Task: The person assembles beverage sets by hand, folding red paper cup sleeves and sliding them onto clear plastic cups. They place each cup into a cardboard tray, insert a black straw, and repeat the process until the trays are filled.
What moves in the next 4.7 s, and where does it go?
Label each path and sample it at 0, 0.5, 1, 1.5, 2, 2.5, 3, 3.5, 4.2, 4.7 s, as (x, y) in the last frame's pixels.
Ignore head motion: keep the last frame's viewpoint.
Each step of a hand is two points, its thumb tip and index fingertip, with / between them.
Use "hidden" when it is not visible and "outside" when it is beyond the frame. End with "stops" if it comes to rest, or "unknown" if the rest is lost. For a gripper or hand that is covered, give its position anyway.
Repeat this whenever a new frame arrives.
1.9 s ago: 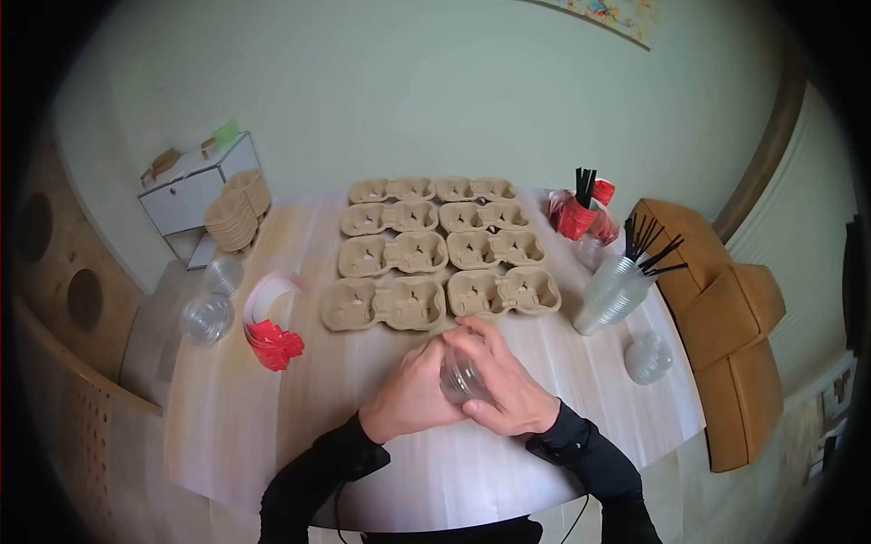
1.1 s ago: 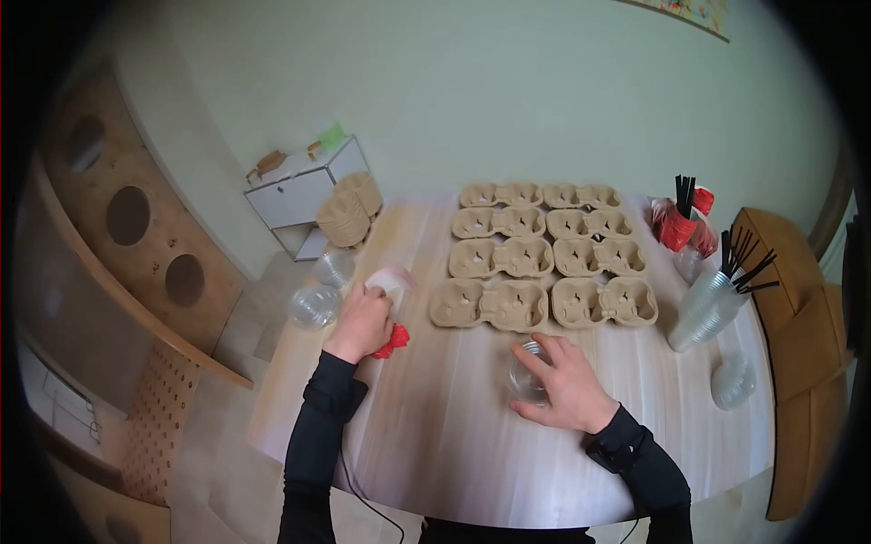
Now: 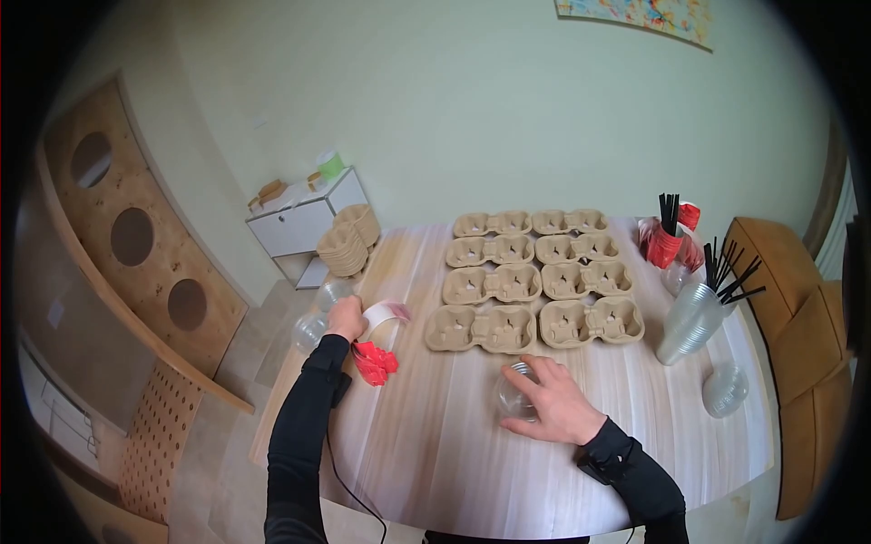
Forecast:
clear plastic cup with lid: (516, 393) (519, 390) (512, 398) (512, 398) (512, 398) (512, 398) (512, 398) (512, 398) (521, 389) (584, 318)
red paper cup sleeve: (381, 313) (382, 289) (514, 324) (508, 359) (505, 362) (503, 364) (505, 360) (508, 356) (465, 303) (499, 332)
left hand: (364, 320)/(358, 313) (356, 274)/(359, 279) (493, 334)/(486, 307) (483, 332)/(487, 341) (495, 343)/(486, 355) (497, 342)/(488, 352) (495, 337)/(500, 343) (485, 334)/(490, 335) (436, 294)/(469, 284) (498, 348)/(502, 306)
right hand: (508, 423)/(509, 370) (510, 414)/(523, 349) (529, 365)/(571, 297) (511, 408)/(519, 356) (506, 395)/(504, 358) (507, 396)/(500, 361) (508, 397)/(500, 355) (514, 393)/(510, 353) (510, 400)/(530, 330) (587, 329)/(618, 267)

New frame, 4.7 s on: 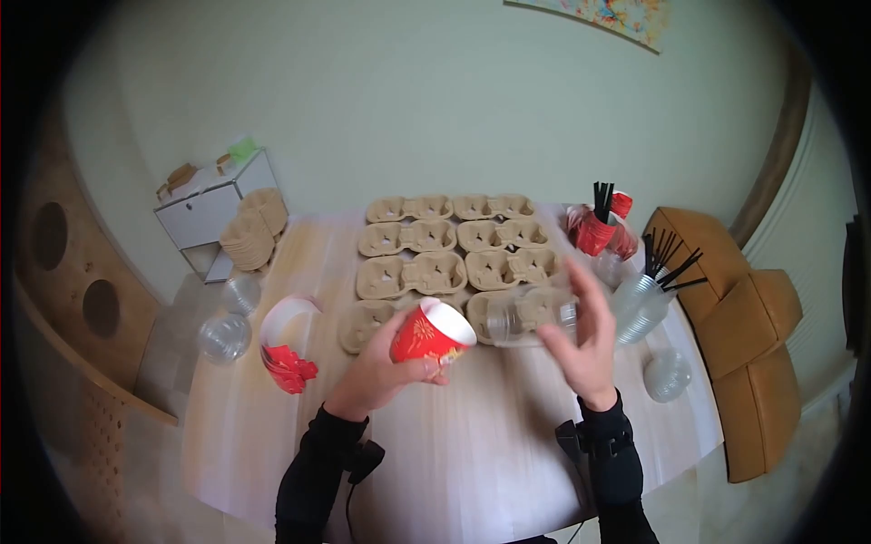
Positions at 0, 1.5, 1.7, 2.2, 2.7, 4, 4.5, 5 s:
clear plastic cup with lid: (528, 317) (472, 375) (477, 372) (493, 385) (484, 377) (475, 377) stops
red paper cup sleeve: (430, 336) (477, 410) (473, 403) (470, 411) (462, 399) (486, 396) stops
thin black straw: hidden (683, 285) (713, 268) (524, 363) (500, 344) (488, 367) stops
clear plastic cup: hidden hidden hidden hidden hidden (637, 299) (560, 403) (543, 416)
left hand: (432, 358)/(431, 304) (491, 430)/(493, 393) (492, 423)/(493, 387) (501, 435)/(504, 363) (494, 424)/(494, 348) (471, 484)/(466, 453) (514, 457)/(519, 424) (519, 471)/(525, 414)
right hand: (536, 331)/(569, 260) (669, 298)/(666, 283) (730, 269)/(719, 268) (536, 339)/(524, 350) (476, 416)/(492, 323) (627, 298)/(660, 271) (566, 387)/(587, 342) (566, 410)/(546, 382)

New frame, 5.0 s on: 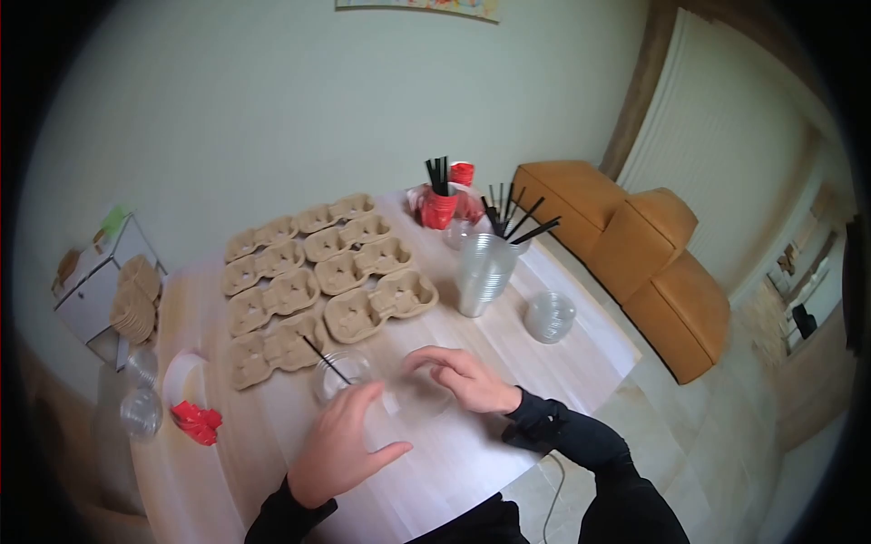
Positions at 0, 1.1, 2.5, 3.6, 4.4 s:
clear plastic cup: (416, 393) (401, 414) (394, 419) (365, 404) (315, 464)
thick black straw: hidden hidden hidden (384, 384) (311, 456)
left hand: (406, 451)/(387, 396) (415, 451)/(384, 383) (409, 449)/(380, 383) (394, 436)/(353, 365) (186, 412)/(188, 407)
right hand: (436, 381)/(407, 361) (510, 331)/(522, 275) (569, 242)/(574, 234) (385, 372)/(377, 363) (337, 498)/(290, 429)

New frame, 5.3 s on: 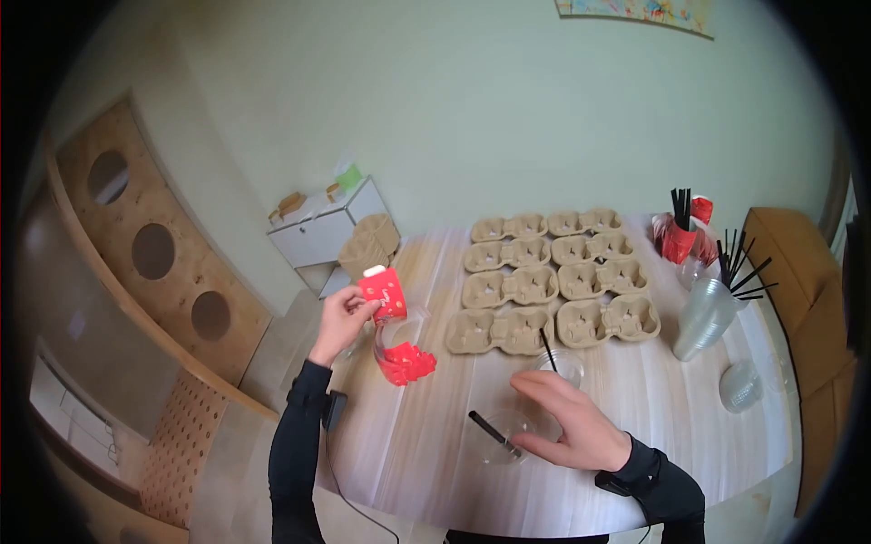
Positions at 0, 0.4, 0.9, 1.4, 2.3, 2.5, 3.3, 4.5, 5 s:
clear plastic cup: (498, 435) (498, 435) (498, 435) (498, 435) (498, 435) (498, 435) (493, 438) (526, 369) (419, 252)
thick black straw: (494, 432) (494, 432) (494, 432) (494, 432) (494, 432) (494, 432) (491, 431) (535, 330) (407, 196)
red paper cup sleeve with cartoon print: (382, 295) (494, 359) (541, 365) (494, 379) (490, 382) (489, 384) (420, 311) (493, 384) (419, 263)
left hand: (375, 301)/(373, 297) (514, 390)/(504, 354) (478, 341)/(487, 323) (461, 355)/(460, 369) (468, 358)/(459, 370) (471, 363)/(463, 373) (390, 311)/(433, 283) (517, 412)/(523, 345) (419, 251)/(420, 238)
right hand: (516, 446)/(514, 384) (513, 394)/(517, 354) (576, 381)/(607, 302) (514, 410)/(499, 376) (514, 415)/(488, 387) (509, 416)/(484, 389) (476, 464)/(480, 388) (553, 408)/(556, 299) (540, 395)/(542, 342)

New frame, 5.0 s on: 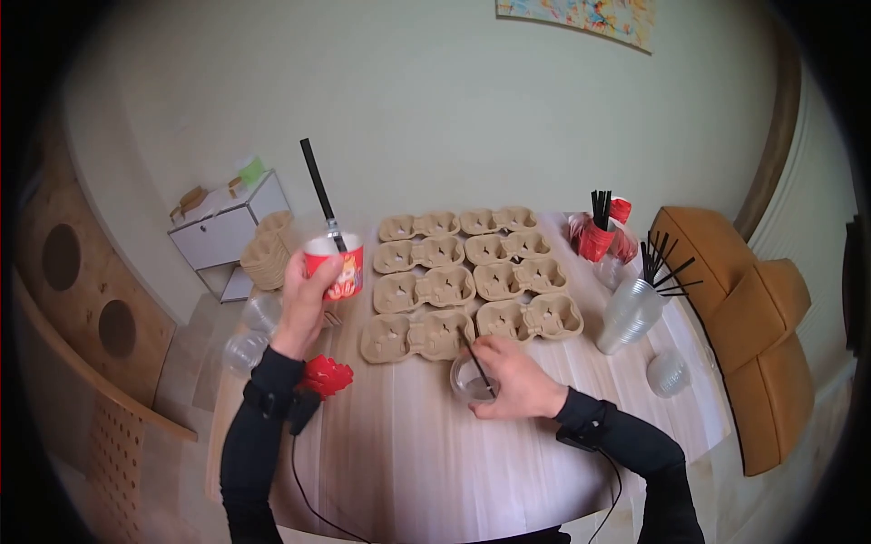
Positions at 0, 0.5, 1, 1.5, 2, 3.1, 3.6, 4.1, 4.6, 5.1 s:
clear plastic cup with lid: (475, 379) (445, 195) (433, 212) (432, 215) (440, 219) stops
red paper cup sleeve: (476, 389) (439, 209) (432, 225) (432, 228) hidden (441, 226) stops
thin black straw: (476, 362) (460, 168) (433, 196) stops
clear plastic cup: (333, 258) (386, 209) (394, 214) (398, 218) stops
thick black straw: (323, 194) (382, 185) (390, 193) (392, 199) stops
red paper cup sleeve with cartoon print: (335, 272) (388, 225) (398, 228) stops
clear plastic cup: hidden hidden hidden hidden hidden (635, 290) (572, 397) (503, 390) (489, 406) (448, 411)
clear plastic lid: (704, 358) (704, 358) (704, 358) (704, 358) (704, 358) (704, 358) (704, 358) (693, 362) (643, 378) (449, 401)
left hand: (335, 258)/(334, 242) (396, 218)/(377, 201) (402, 225)/(381, 204) (398, 232)/(387, 204) (394, 224)/(368, 204) (527, 410)/(530, 384) (566, 428)/(560, 358) (518, 429)/(505, 366) (504, 444)/(492, 380) (471, 432)/(439, 377)
right hand: (474, 403)/(469, 349) (432, 199)/(454, 175) (425, 223)/(434, 197) (424, 228)/(431, 200) (421, 219)/(447, 189) (624, 307)/(630, 261) (580, 417)/(585, 363) (687, 356)/(698, 345) (625, 389)/(638, 331) (453, 444)/(433, 382)

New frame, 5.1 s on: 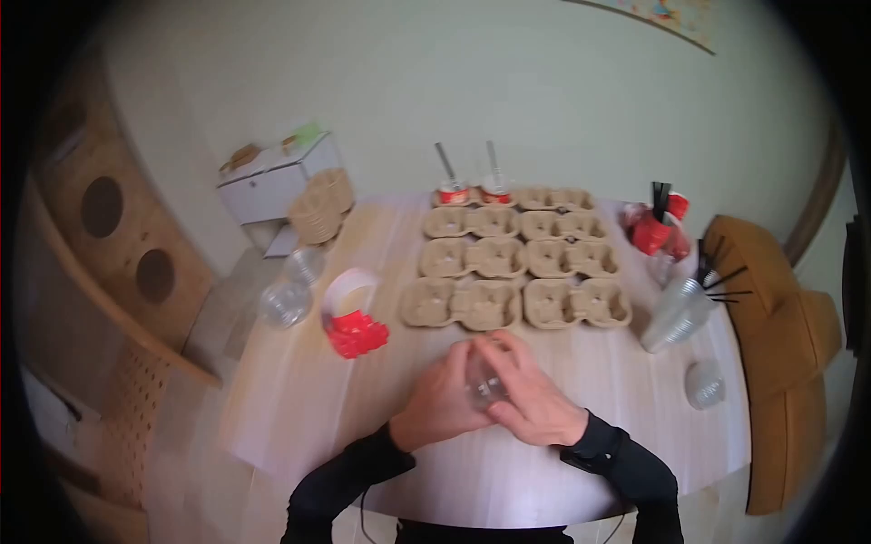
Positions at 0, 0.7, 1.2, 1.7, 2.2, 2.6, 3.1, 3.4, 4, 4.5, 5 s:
red paper cup sleeve: hidden (360, 319) (351, 284) (354, 280) (372, 254) (509, 304) (524, 346) (502, 341) (499, 342) stops
left hand: (503, 409)/(480, 347) (346, 316)/(348, 313) (336, 282)/(335, 283) (353, 294)/(357, 285) (381, 278)/(371, 274) (446, 314)/(433, 310) (466, 311)/(504, 291) (477, 328)/(492, 292) (474, 318)/(483, 307) (475, 320)/(476, 306) (464, 306)/(477, 291)
right hand: (484, 419)/(475, 349) (483, 422)/(482, 356) (504, 383)/(508, 331) (503, 380)/(504, 343) (512, 366)/(517, 318) (567, 323)/(587, 277) (594, 348)/(589, 266) (510, 385)/(509, 322) (514, 377)/(501, 343) (510, 376)/(498, 343) (505, 375)/(492, 345)

